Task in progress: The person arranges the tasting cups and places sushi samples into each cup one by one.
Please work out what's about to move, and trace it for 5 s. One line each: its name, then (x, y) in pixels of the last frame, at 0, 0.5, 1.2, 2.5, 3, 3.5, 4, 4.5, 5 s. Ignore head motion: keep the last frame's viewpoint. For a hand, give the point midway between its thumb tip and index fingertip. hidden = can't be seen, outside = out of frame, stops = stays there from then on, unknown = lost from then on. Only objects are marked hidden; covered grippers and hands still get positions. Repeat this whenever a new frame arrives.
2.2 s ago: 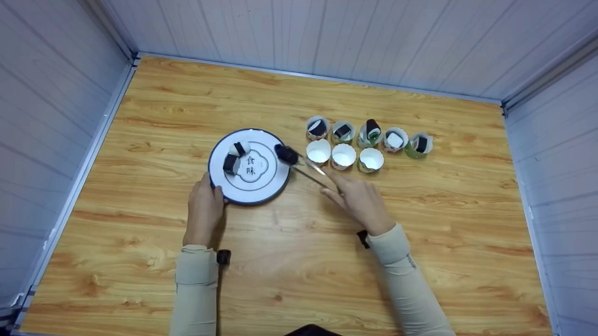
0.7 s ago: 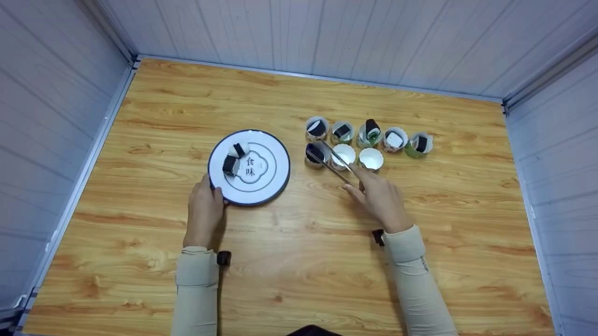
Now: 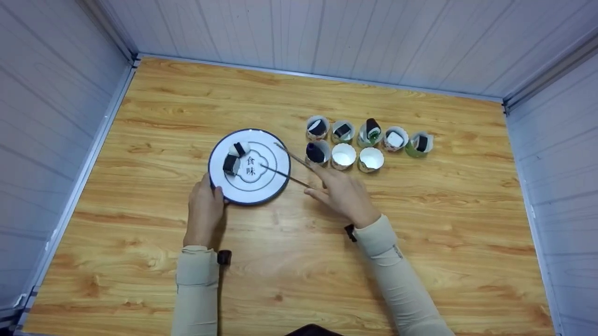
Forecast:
metal tongs: (296, 171) (260, 172) (257, 173) (340, 170) (368, 171) (366, 172) (364, 171) (331, 169) (278, 167)
sushi piece with wide seaweed band: (231, 163) (231, 163) (231, 163) (314, 151) (344, 151) (343, 153) stops
right hand: (304, 175) (272, 177) (266, 178) (345, 178) (371, 179) (370, 181) (369, 179) (338, 176) (288, 174)

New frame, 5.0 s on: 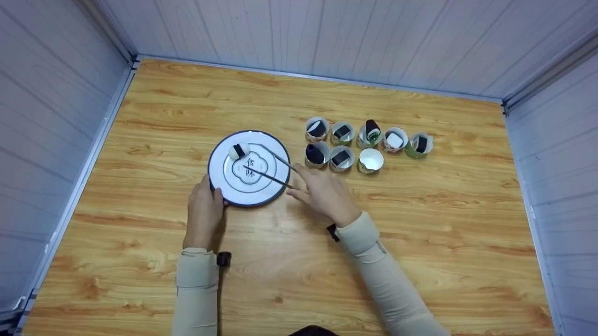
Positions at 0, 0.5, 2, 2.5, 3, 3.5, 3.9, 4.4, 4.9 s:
metal tongs: (278, 169) (263, 166) (302, 173) (370, 176) (391, 178) (391, 178) (390, 177) (383, 175) (358, 179)
white sushi piece with narrow seaweed band: (239, 151) (239, 151) (276, 155) (344, 150) (375, 154) (370, 160) stops
right hand: (288, 176) (272, 172) (310, 180) (372, 184) (397, 189) (397, 190) (396, 189) (385, 189) (360, 187)

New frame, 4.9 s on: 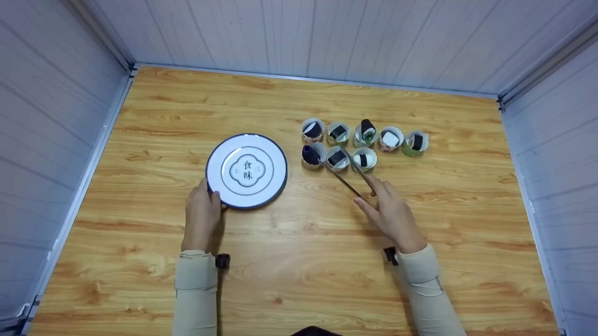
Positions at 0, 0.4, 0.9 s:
metal tongs: (354, 178) (323, 175) (285, 179)
right hand: (357, 186) (329, 181) (299, 185)

